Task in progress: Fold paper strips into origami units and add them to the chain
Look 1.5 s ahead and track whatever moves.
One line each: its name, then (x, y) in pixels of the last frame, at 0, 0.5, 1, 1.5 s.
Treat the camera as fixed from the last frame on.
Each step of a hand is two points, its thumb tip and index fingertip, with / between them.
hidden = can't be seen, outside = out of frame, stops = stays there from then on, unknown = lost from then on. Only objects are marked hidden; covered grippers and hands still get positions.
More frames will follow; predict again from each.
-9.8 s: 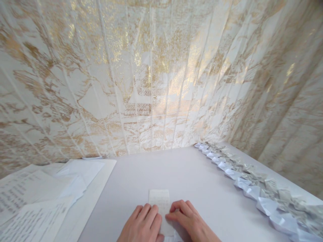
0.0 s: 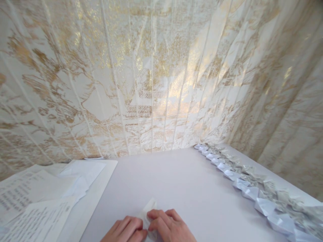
small folded printed paper: (149, 215) (147, 234) outside outside
right hand: (152, 226)/(150, 229) outside outside outside

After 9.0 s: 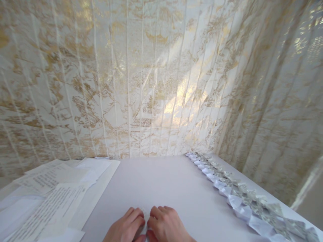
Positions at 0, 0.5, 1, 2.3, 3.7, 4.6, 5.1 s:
small folded printed paper: (146, 223) (147, 225) (146, 222) (144, 228) (142, 235) (141, 224) (139, 222)
right hand: (149, 233)/(151, 229) (150, 230)/(152, 230) (151, 231)/(149, 233) (145, 232)/(149, 232) (145, 235)/(146, 231) (147, 225)/(147, 225) (142, 227)/(144, 218)

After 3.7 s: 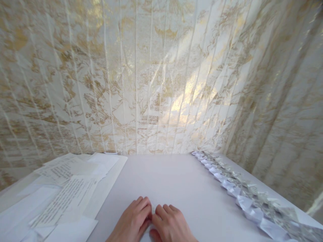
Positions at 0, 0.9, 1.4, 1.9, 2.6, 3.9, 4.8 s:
small folded printed paper: (150, 227) (149, 217) (147, 215) (150, 220) (150, 202) (150, 209) (151, 209)
left hand: (148, 217)/(150, 224) (142, 219)/(141, 223) (139, 217)/(141, 215) (131, 224)/(145, 202) (150, 201)/(146, 204) (140, 212)/(142, 216) (140, 210)/(142, 214)
right hand: (152, 228)/(154, 224) (155, 218)/(155, 219) (150, 220)/(152, 212) (172, 220)/(163, 209) (152, 214)/(158, 211) (161, 205)/(162, 208) (163, 205)/(160, 205)

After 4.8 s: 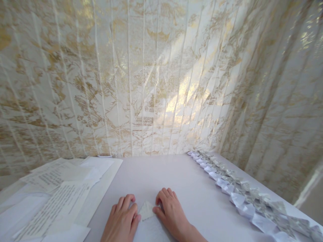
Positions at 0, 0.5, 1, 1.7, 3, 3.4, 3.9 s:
left hand: (135, 214)/(138, 218) (137, 214)/(140, 213) (123, 225)/(138, 215) (129, 225)/(142, 219) (149, 213)/(146, 201) (145, 206)/(148, 205) (147, 208)/(143, 219)
right hand: (159, 208)/(156, 207) (145, 214)/(147, 207) (163, 211)/(157, 201) (173, 212)/(160, 200) (155, 212)/(142, 209) (154, 209)/(142, 200) (152, 213)/(148, 197)

